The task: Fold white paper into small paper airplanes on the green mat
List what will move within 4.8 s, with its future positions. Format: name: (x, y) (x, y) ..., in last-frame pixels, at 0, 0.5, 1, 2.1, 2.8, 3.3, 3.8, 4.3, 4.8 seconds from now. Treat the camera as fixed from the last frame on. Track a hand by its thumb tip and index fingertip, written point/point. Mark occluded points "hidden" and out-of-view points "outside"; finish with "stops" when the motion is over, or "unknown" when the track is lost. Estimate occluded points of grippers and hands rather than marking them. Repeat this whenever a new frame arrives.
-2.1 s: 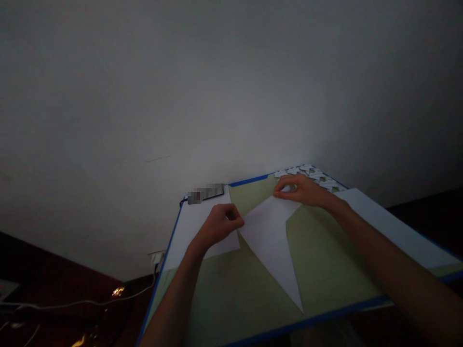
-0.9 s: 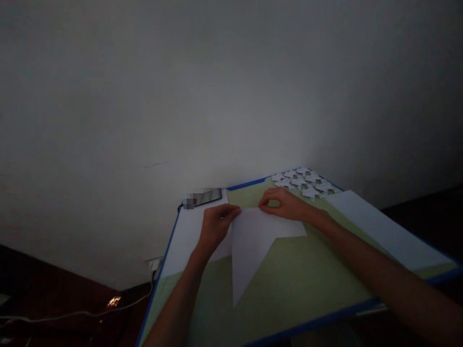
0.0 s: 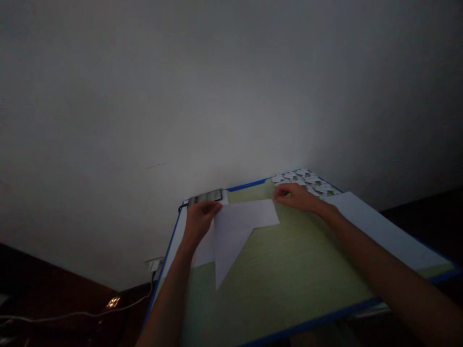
folded white paper sheet: (234, 227) (234, 234) (242, 212) (265, 249) stops
left hand: (221, 206)/(221, 207) (227, 201)/(226, 199) (235, 217)/(226, 203) (255, 231)/(254, 218) (260, 235)/(257, 211) stops
right hand: (274, 200)/(273, 200) (259, 240)/(243, 202) (266, 197)/(269, 204) (264, 233)/(258, 215) unknown

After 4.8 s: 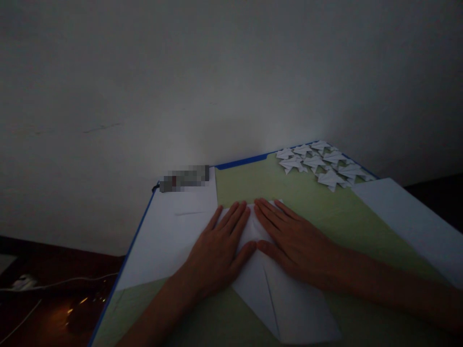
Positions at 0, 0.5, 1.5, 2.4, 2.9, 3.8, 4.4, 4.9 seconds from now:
folded white paper sheet: (256, 278) (256, 276) (252, 279) (258, 298) (259, 292) (260, 296) (261, 301) (262, 303)
left hand: (255, 247)/(254, 210) (255, 248)/(254, 210) (239, 224)/(243, 213) (251, 228)/(254, 230) (252, 233)/(252, 231) (253, 232)/(253, 235) (256, 232)/(257, 237) (256, 233)/(257, 236)
right hand: (256, 249)/(252, 212) (256, 247)/(251, 212) (264, 230)/(255, 207) (258, 223)/(248, 214) (264, 221)/(260, 219) (263, 226)/(258, 225) (262, 229)/(260, 232) (261, 228)/(261, 231)

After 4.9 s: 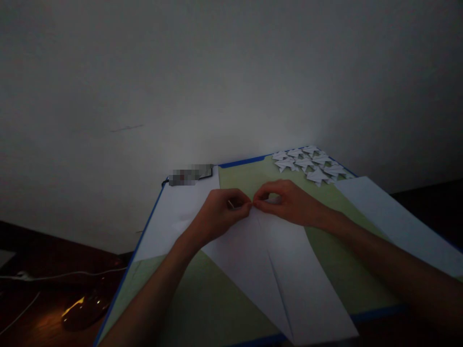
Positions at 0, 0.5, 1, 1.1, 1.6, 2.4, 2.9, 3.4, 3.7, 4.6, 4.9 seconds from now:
left hand: (250, 207)/(251, 210) (249, 207)/(250, 210) (248, 207)/(250, 210) (248, 207)/(250, 210) (248, 206)/(249, 209) (256, 226)/(260, 207) (259, 227)/(256, 203) (263, 227)/(260, 199) stops
right hand: (255, 204)/(254, 207) (252, 202)/(252, 208) (253, 202)/(252, 208) (253, 203)/(253, 208) (253, 203)/(253, 209) (267, 229)/(259, 203) (266, 238)/(256, 200) (267, 240)/(257, 199) (266, 238)/(257, 199) (264, 241)/(261, 199) (263, 242)/(261, 199)

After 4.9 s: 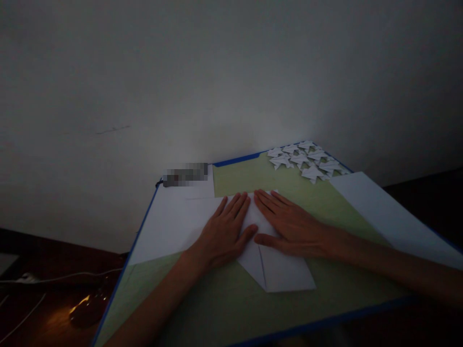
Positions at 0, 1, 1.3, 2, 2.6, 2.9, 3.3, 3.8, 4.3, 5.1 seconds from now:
folded white paper sheet: (250, 251) (251, 248) (247, 246) (250, 222) (252, 215) (251, 216) (251, 216) (246, 213) (228, 195) (233, 196)
right hand: (255, 243)/(254, 199) (269, 251)/(252, 212) (279, 266)/(256, 228) (272, 243)/(251, 212) (270, 235)/(252, 205) (268, 242)/(252, 205) (268, 246)/(254, 205) (271, 249)/(256, 205) (279, 260)/(256, 222) (281, 268)/(254, 220)

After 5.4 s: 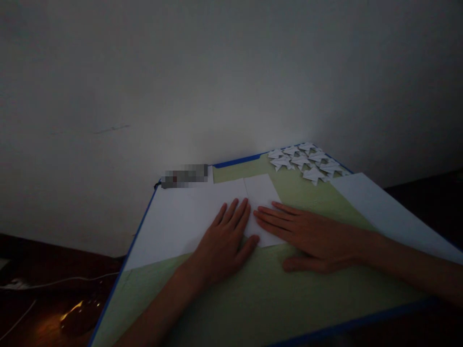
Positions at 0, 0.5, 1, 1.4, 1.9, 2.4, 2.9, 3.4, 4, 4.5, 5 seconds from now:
folded white paper sheet: (234, 197) (236, 197) (235, 199) (233, 201) (233, 200) (233, 201) (231, 202) (224, 208) (229, 220) (235, 212) (235, 211)
white paper strip: hidden hidden hidden hidden (264, 203) (269, 206) (275, 209) (287, 244) hidden (407, 221) (417, 218)
left hand: (258, 241)/(253, 207) (256, 238)/(256, 211) (243, 255)/(263, 237) (244, 261)/(261, 238) (244, 261)/(259, 237) (243, 261)/(259, 236) (243, 262)/(260, 239) (240, 275)/(258, 259) (223, 244)/(234, 239) (221, 238)/(228, 234) (227, 240)/(233, 238)
right hand: (287, 274)/(257, 223) (290, 276)/(257, 225) (290, 275)/(257, 224) (292, 273)/(258, 229) (296, 273)/(260, 229) unknown

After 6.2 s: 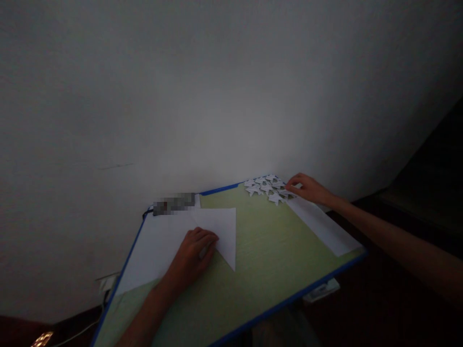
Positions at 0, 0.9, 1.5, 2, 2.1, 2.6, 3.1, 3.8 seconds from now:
folded white paper sheet: (218, 225) (219, 228) (227, 228) (224, 215) (225, 214) (218, 215) (218, 216) (207, 216)
left hand: (213, 242)/(219, 242) (217, 253)/(223, 252) (220, 251)/(227, 247) (238, 214)/(212, 189) (240, 218)/(213, 191) (234, 220)/(204, 192) (233, 220)/(204, 195) (198, 206)/(196, 198)
right hand: (285, 187)/(285, 189) (225, 220)/(227, 206) (233, 210)/(235, 210) (230, 192)/(227, 196) (232, 187)/(223, 197) (232, 188)/(213, 199) (226, 197)/(219, 204) (231, 198)/(234, 205)

